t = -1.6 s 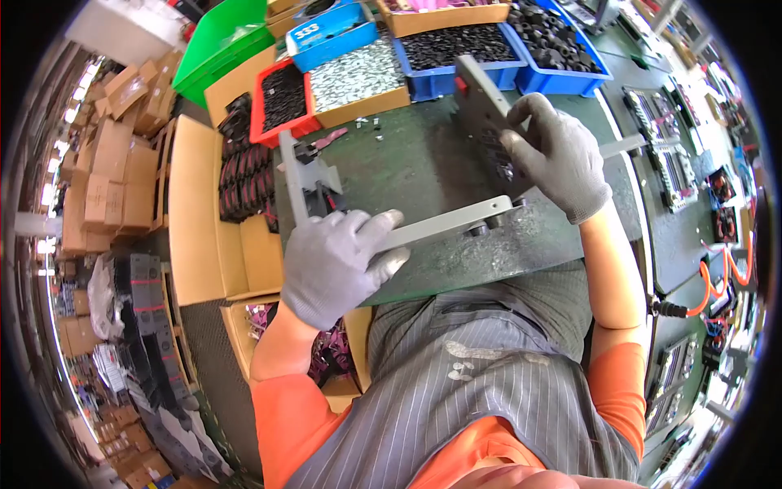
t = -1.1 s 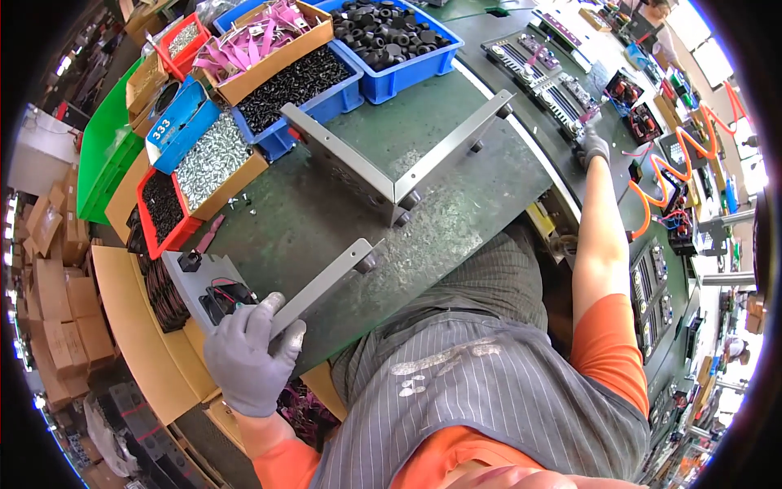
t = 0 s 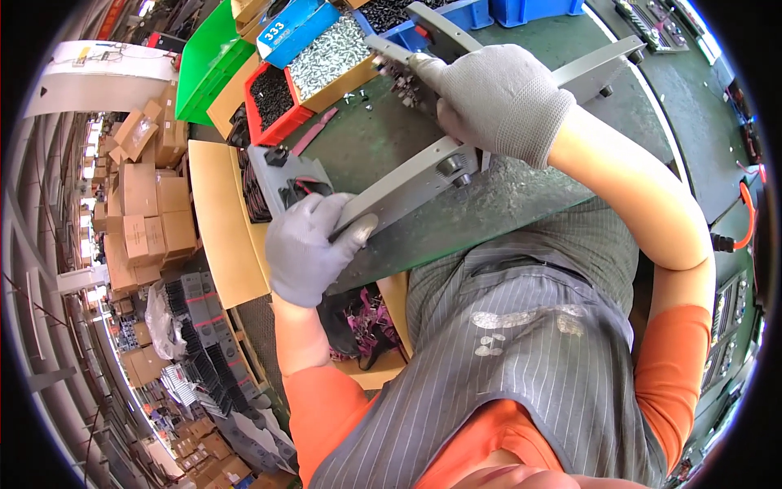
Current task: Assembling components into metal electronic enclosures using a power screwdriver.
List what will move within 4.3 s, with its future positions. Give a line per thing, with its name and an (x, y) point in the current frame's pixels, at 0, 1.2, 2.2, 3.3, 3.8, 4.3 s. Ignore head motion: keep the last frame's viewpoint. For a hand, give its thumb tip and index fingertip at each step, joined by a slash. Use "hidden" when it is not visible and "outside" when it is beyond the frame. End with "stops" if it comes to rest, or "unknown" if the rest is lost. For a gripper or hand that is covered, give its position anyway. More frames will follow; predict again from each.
gray metal enclosure chassis with fan: (574, 83) (595, 79) (578, 104) (543, 114) stops
black front panel with circuit board: (654, 24) (645, 25) (631, 46) (587, 41) stops
pneumatic screwdriver with orange hose: (721, 243) (721, 243) (721, 243) (721, 243) (721, 243) (681, 241)
handful of small black screws: hidden hidden hidden hidden (277, 105) (250, 100)
left hand: (376, 223)/(348, 203) (569, 119)/(575, 48) (556, 126)/(548, 85) (290, 102)/(277, 92) (272, 99)/(279, 91) (239, 86)/(245, 80)
right hand: (457, 95)/(426, 57) (652, 38)/(652, 64) (646, 53)/(644, 34) (656, 141)/(643, 133) (668, 295)/(664, 294) (689, 249)/(683, 232)

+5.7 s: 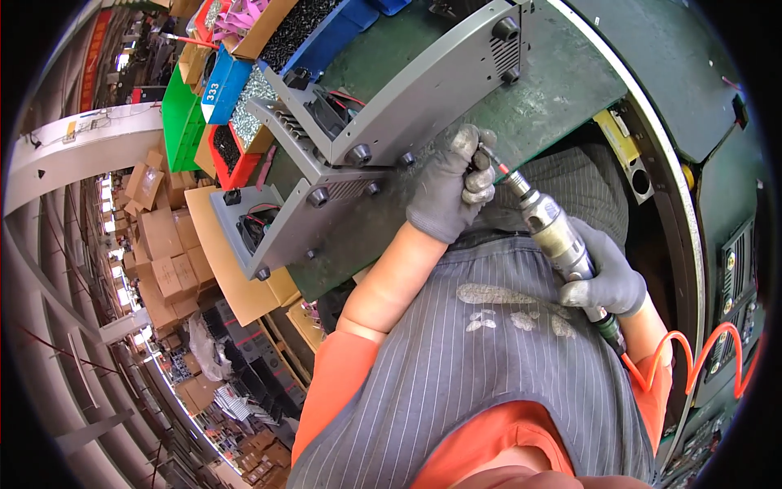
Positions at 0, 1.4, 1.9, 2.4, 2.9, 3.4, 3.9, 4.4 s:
gray metal enclosure chassis with fan: (409, 104) (471, 71) (334, 115) (334, 115) (432, 90) (414, 101) stops
black front panel with circuit board: (470, 7) outside outside outside (490, 2) (481, 4) stops
pneumatic screwdriver with orange hose: (560, 242) (607, 136) (613, 155) (605, 181) (563, 70) (606, 116) (576, 231) (569, 234)
handful of small black screws: (473, 159) hidden hidden hidden hidden hidden (500, 150) (498, 150)
left hand: (462, 129)/(485, 141) (471, 17)/(446, 26) (479, 63)/(478, 62) (467, 140)/(489, 132) (374, 81)/(370, 88) (450, 153)/(491, 139) (488, 123)/(516, 137) (495, 118)/(517, 135)
right hand: (565, 299)/(545, 231) (607, 191)/(595, 127) (602, 221)/(595, 133) (597, 229)/(588, 165) (550, 53)/(542, 45) (621, 144)/(581, 100) (582, 294)/(564, 228) (569, 293)/(559, 225)

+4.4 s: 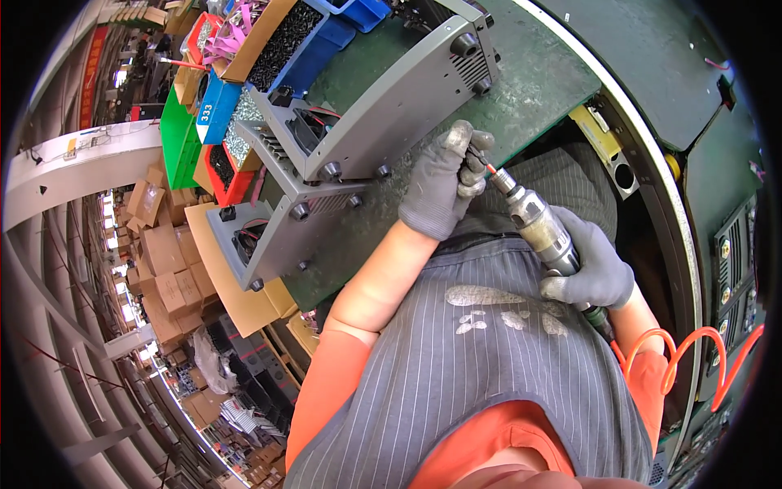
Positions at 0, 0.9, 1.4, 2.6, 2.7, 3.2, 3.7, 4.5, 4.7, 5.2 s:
gray metal enclosure chassis with fan: (385, 112) (405, 123) (394, 127) (385, 114) (385, 114) (385, 114) (385, 114) (387, 127) stops
black front panel with circuit board: (440, 12) (440, 8) (443, 9) (435, 9) (435, 9) (435, 9) (435, 9) (424, 11) (425, 10) (440, 13)
pneumatic screwdriver with orange hose: (546, 235) (567, 148) (568, 147) (547, 233) (543, 233) (551, 230) (555, 207) (558, 162) (557, 157) (548, 210)
handful of small black screws: (468, 156) hidden hidden (457, 163) (452, 163) (466, 162) hidden hidden hidden hidden
left hand: (462, 126)/(487, 141) (437, 92)/(428, 73) (430, 92)/(425, 73) (445, 141)/(470, 138) (440, 141)/(468, 140) (459, 140)/(484, 148) (498, 156)/(503, 159) (459, 93)/(459, 101) (455, 103)/(452, 108) (415, 201)/(445, 197)
right hand: (548, 293)/(537, 227) (569, 194)/(553, 140) (562, 185)/(550, 131) (543, 295)/(533, 215) (538, 295)/(528, 219) (550, 288)/(535, 218) (553, 254)/(558, 161) (552, 197)/(552, 123) (553, 194)/(551, 118) (540, 250)/(542, 191)

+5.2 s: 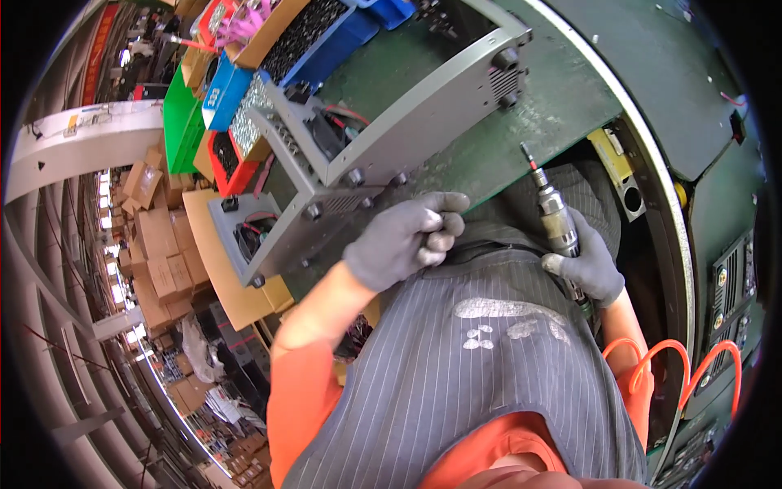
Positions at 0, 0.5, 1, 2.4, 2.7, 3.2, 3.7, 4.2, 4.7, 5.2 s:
gray metal enclosure chassis with fan: (297, 232) (297, 232) (297, 232) (256, 267) (296, 244) (296, 244) (296, 244) (296, 244) (296, 244) (298, 255)
pneumatic screwdriver with orange hose: (558, 226) (487, 284) (469, 294) (420, 280) (430, 275) (466, 292) (461, 296) (459, 302) (455, 266) (440, 259)
handful of small black screws: hidden (394, 228) (387, 231) hidden hidden (381, 238) (377, 244) (376, 250) hidden hidden
left hand: (435, 210)/(464, 208) (379, 200)/(410, 219) (374, 215)/(390, 242) (306, 195)/(295, 205) (315, 241)/(319, 237) (369, 222)/(395, 214) (347, 227)/(371, 250) (363, 224)/(372, 261) (273, 213)/(289, 195) (332, 220)/(330, 203)
right hand: (548, 265)/(554, 207) (489, 339)/(481, 258) (469, 347)/(459, 271) (402, 322)/(413, 258) (418, 331)/(426, 255) (464, 347)/(461, 268) (463, 353)/(454, 274) (466, 354)/(450, 280) (443, 309)/(442, 245) (427, 296)/(430, 238)

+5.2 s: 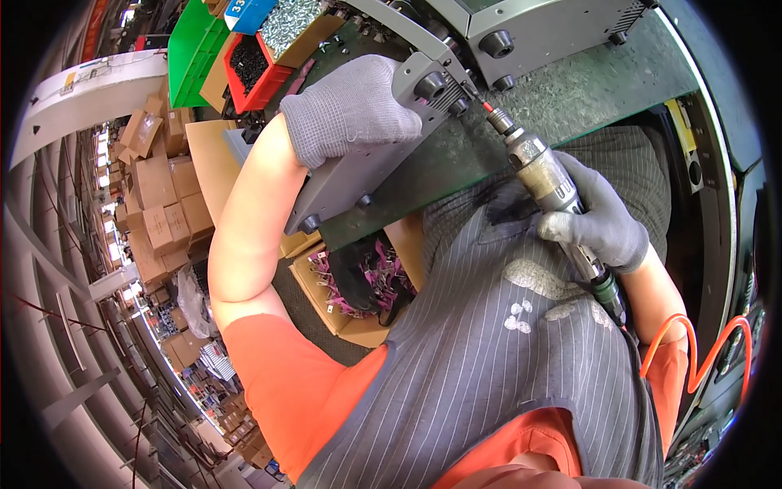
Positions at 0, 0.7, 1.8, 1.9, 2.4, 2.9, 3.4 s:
gray metal enclosure chassis with fan: (357, 165) (358, 148) (358, 148) (358, 148) (358, 148) (358, 148) (368, 151)
pneumatic screwdriver with orange hose: (550, 186) (572, 209) (565, 228) (564, 227) (563, 214) (559, 197) (547, 184)
handful of small black screws: hidden hidden (465, 165) (466, 165) (469, 140) hidden hidden
left hand: (413, 122)/(403, 105) (464, 193)/(474, 164) (451, 124)/(497, 141) (455, 125)/(499, 143) (467, 113)/(498, 140) (482, 230)/(481, 213) (433, 112)/(449, 96)
right hand: (540, 229)/(529, 163) (560, 257)/(551, 178) (565, 287)/(546, 207) (568, 288)/(547, 208) (564, 269)/(559, 184) (555, 260)/(554, 150) (536, 221)/(541, 132)

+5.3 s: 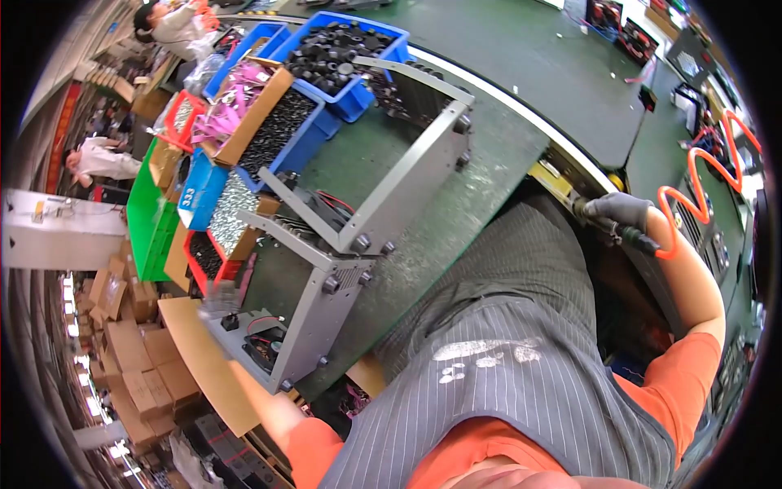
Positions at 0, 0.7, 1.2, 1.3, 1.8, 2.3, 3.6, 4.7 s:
gray metal enclosure chassis with fan: (305, 320) (302, 305) (395, 150) (431, 79) outside outside outside hidden
gray metal enclosure chassis with fan: (397, 189) (431, 111) (616, 28) (607, 18) outside stops
black front panel with circuit board: (291, 238) (316, 215) (389, 177) (405, 169) (466, 36) outside stops
black front panel with circuit board: (413, 92) (475, 56) (578, 84) (579, 84) (433, 1) stops
pneumatic screwdriver with orange hose: (599, 218) (596, 197) stops
dark green conveyor pallet board: (562, 73) (562, 73) (562, 73) (562, 73) (598, 72) (520, 51) (435, 19) (435, 19)
left hand: (194, 306)/(204, 284) (158, 298)/(185, 288) (311, 117)/(322, 110) (360, 17)/(379, 16) outside (472, 119)/(464, 98) (461, 114)/(459, 99) (466, 117)/(465, 104)
right hand: (586, 213)/(590, 215) (496, 86)/(500, 68) (640, 56)/(634, 54) (643, 67)/(639, 64) (616, 172)/(614, 134) (547, 123)/(547, 92) (578, 136)/(566, 116) (700, 250)/(705, 247)

